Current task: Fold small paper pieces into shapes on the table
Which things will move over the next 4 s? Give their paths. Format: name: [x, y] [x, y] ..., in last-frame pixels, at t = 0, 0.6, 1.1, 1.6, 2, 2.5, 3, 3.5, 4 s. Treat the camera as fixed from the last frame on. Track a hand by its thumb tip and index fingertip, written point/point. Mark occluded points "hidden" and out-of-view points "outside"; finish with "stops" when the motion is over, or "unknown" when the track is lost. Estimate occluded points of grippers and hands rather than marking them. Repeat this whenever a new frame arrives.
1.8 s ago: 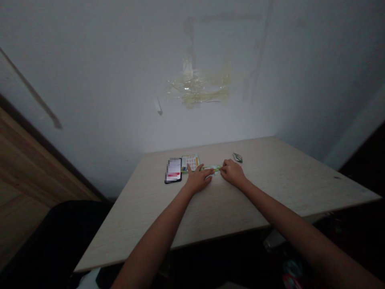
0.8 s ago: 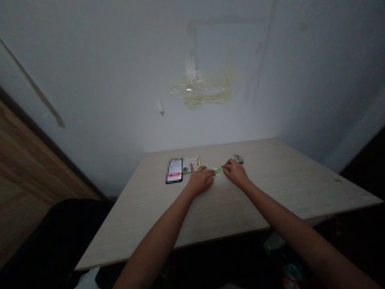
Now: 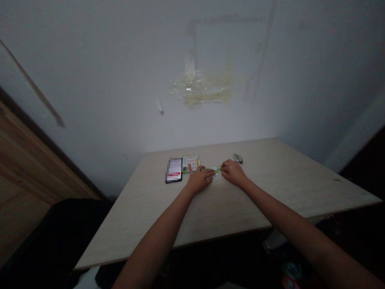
right hand: [222, 171]/[220, 172] [219, 177]/[216, 177] [218, 179]/[215, 180] [219, 178]/[217, 178] [221, 175]/[219, 174] [222, 170]/[223, 171] [224, 168]/[221, 167] [220, 173]/[216, 172] [218, 175]/[214, 173]

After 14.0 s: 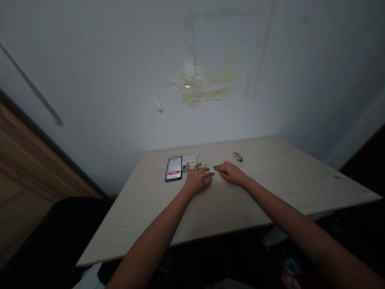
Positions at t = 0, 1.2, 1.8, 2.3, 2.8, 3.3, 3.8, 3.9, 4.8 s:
left hand: [211, 179]/[215, 175] [210, 178]/[214, 172] [210, 179]/[215, 173] [210, 180]/[215, 174] [210, 178]/[214, 172] [208, 175]/[212, 170] [206, 173]/[208, 168] stops

